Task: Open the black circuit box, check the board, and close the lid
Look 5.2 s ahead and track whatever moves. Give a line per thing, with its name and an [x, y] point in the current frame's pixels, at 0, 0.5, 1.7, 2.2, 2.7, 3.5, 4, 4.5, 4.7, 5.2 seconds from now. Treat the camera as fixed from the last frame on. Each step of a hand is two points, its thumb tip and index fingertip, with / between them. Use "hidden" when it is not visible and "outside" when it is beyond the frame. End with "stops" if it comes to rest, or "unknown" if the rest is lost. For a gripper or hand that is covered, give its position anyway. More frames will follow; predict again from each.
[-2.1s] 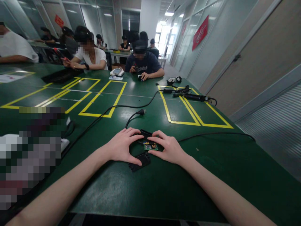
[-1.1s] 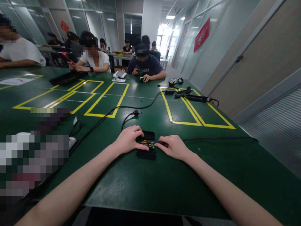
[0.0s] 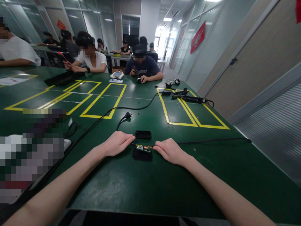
black plastic box lid: [143, 134] [143, 134] [144, 136] [144, 139] [144, 140] [143, 148] [145, 147] stops
left hand: [135, 137]/[126, 146] [136, 140]/[128, 148] [137, 141]/[139, 140] [137, 142]/[138, 146] [135, 143]/[130, 144] [143, 156]/[143, 147] [145, 154]/[144, 146] [148, 155]/[143, 148] [147, 154]/[146, 146] [146, 153]/[147, 144]
right hand: [151, 146]/[157, 152] [151, 147]/[152, 149] [152, 144]/[146, 141] [153, 143]/[148, 143] [152, 143]/[148, 138] [149, 158]/[147, 151] [149, 154]/[146, 148] [147, 153]/[146, 146] stops

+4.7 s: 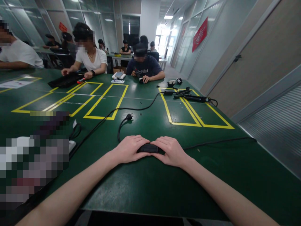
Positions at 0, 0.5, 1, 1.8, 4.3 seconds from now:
left hand: [151, 154]/[149, 146] [149, 153]/[151, 144] [148, 151]/[152, 144] [148, 147]/[146, 141] [144, 146]/[148, 144]

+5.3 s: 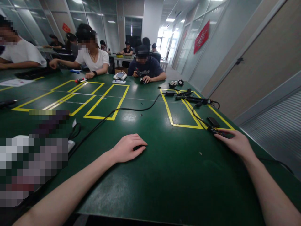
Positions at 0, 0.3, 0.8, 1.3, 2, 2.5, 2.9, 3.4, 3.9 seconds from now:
green circuit board with power cord: [214, 131] [220, 130] [225, 123] [199, 124] [150, 149] [152, 149] [152, 156] [152, 147] [147, 147]
black plastic box lid: [213, 122] [213, 122] [213, 122] [181, 133] [143, 146] [142, 146] [142, 146] [147, 138] [147, 137]
black plastic box base: [214, 134] [213, 134] [213, 134] [197, 134] [151, 156] stops
left hand: [145, 147]/[148, 147] [145, 148]/[148, 148] [145, 147]/[147, 147] [145, 148]/[147, 148] [141, 152]/[153, 139] [143, 146]/[149, 142] [141, 154]/[145, 149] [139, 147]/[148, 143] [145, 150]/[147, 146]
right hand: [214, 132]/[217, 132] [214, 131]/[218, 128] [218, 122]/[221, 119] [193, 125]/[196, 123] [146, 150]/[143, 144] [149, 152]/[145, 144] [148, 161]/[145, 153] [147, 151]/[146, 141] [148, 139]/[147, 140]

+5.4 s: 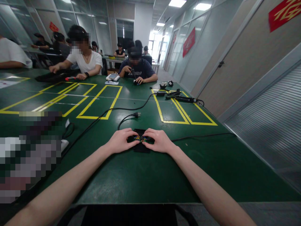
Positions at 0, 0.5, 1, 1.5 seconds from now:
left hand: [138, 141]/[137, 137] [134, 136]/[130, 139] [134, 136]/[124, 143] [132, 136]/[124, 145]
right hand: [143, 142]/[141, 139] [153, 141]/[154, 139] [152, 144]/[156, 144] [153, 143]/[155, 146]

